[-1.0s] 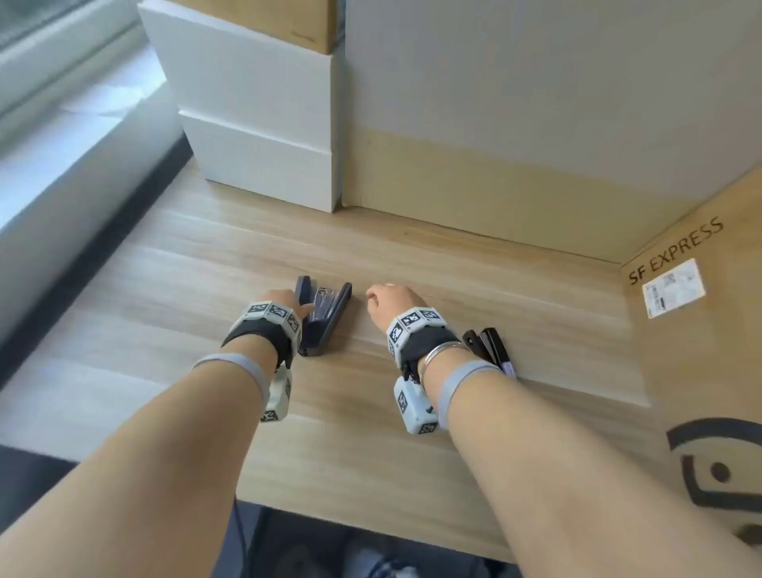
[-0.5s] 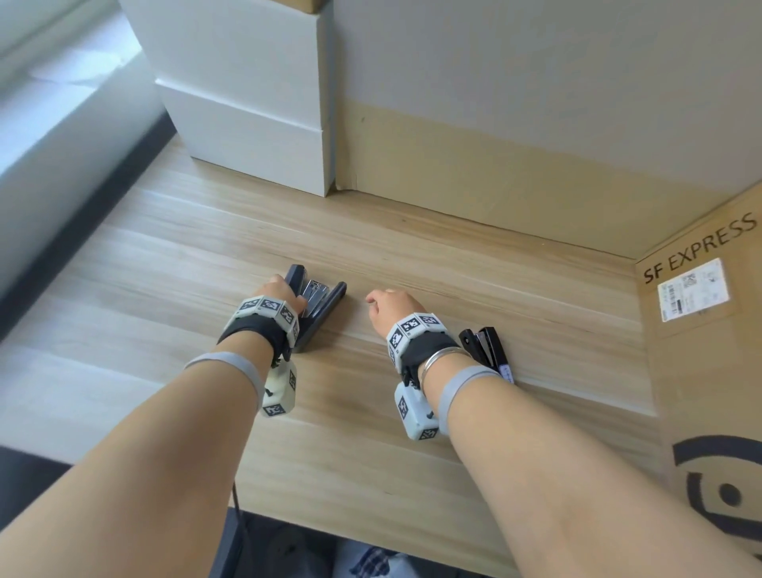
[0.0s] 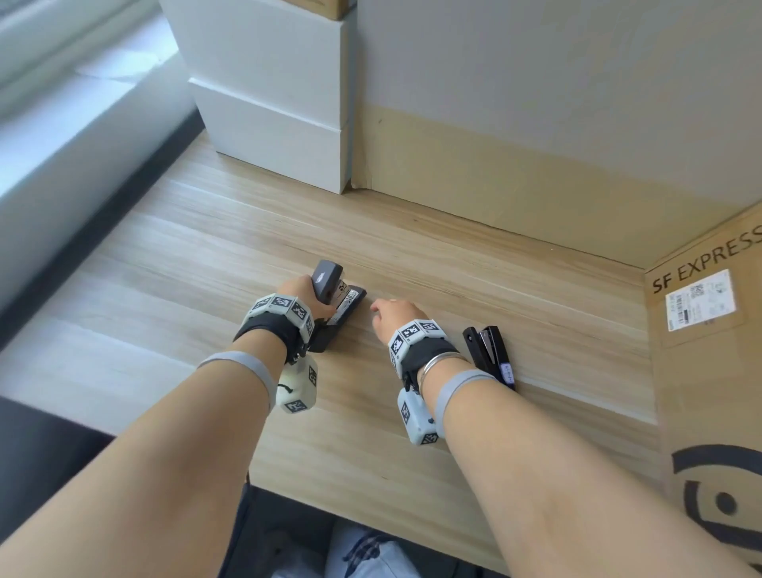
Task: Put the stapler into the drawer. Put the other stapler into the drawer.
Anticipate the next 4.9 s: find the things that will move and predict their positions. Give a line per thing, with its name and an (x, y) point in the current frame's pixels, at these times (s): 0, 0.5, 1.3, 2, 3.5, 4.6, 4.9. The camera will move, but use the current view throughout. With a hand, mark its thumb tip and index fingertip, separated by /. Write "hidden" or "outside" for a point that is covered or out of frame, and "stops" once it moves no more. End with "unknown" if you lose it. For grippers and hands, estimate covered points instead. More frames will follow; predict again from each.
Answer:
large dark gray stapler: (333, 304) (231, 331) (5, 503) (110, 485) hidden hidden (121, 500)
small black stapler: (491, 358) (491, 358) (491, 358) (491, 358) (491, 358) (392, 347) (281, 378)
left hand: (338, 306)/(314, 298) (229, 338)/(212, 326) (0, 527)/outside (100, 509)/(87, 491) (246, 377)/(249, 360) (276, 355)/(273, 348) (193, 384)/(197, 378)
right hand: (381, 313)/(373, 306) (321, 345)/(313, 344) (185, 391)/(186, 354) (183, 394)/(184, 353) (377, 356)/(377, 332) (371, 372)/(412, 338) (255, 400)/(299, 344)

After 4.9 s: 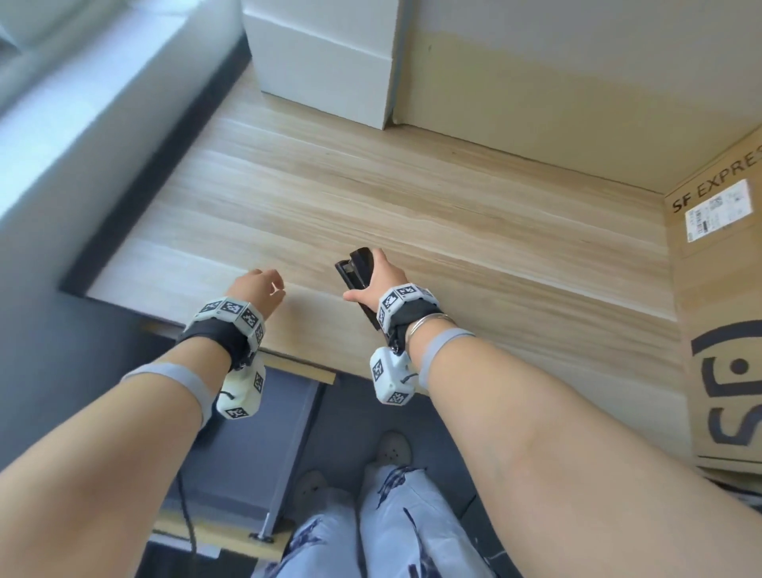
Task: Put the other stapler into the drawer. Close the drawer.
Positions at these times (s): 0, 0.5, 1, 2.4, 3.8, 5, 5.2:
small black stapler: (360, 279) (204, 368) (240, 407) (209, 426) (209, 426) hidden hidden
gray drawer with wooden front: (248, 453) (248, 453) (248, 453) (248, 453) (232, 405) (233, 361) (233, 358)
left hand: (280, 290)/(279, 288) (153, 365)/(170, 360) (151, 418)/(164, 412) (130, 468)/(142, 463) (201, 422)/(193, 449) (240, 354)/(224, 366) (241, 353)/(223, 365)
right hand: (342, 295)/(370, 251) (197, 390)/(218, 356) (229, 401)/(254, 389) (217, 360)/(216, 370) (322, 302)/(313, 271) stops

